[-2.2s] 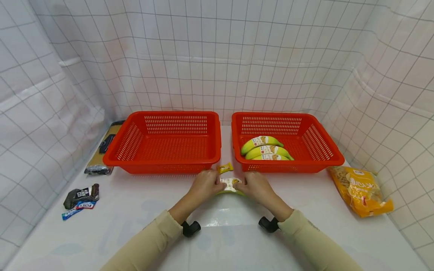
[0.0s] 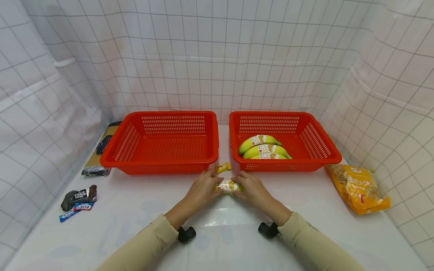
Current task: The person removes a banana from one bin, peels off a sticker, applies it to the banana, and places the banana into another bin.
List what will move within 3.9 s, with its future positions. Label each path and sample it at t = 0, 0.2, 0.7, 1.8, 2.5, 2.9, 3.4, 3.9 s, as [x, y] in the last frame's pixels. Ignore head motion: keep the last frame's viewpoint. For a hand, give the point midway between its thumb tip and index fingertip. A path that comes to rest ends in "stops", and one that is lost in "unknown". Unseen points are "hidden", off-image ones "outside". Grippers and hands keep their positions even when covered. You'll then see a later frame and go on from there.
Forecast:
yellow banana with sticker: [228, 187] [227, 187] [227, 188] [222, 190] [219, 185] [254, 145] [275, 143] [273, 152]
left hand: [217, 186] [213, 186] [213, 187] [198, 192] [195, 190] [225, 155] [251, 148] [251, 155]
right hand: [224, 187] [224, 187] [224, 187] [265, 169] [283, 160] stops

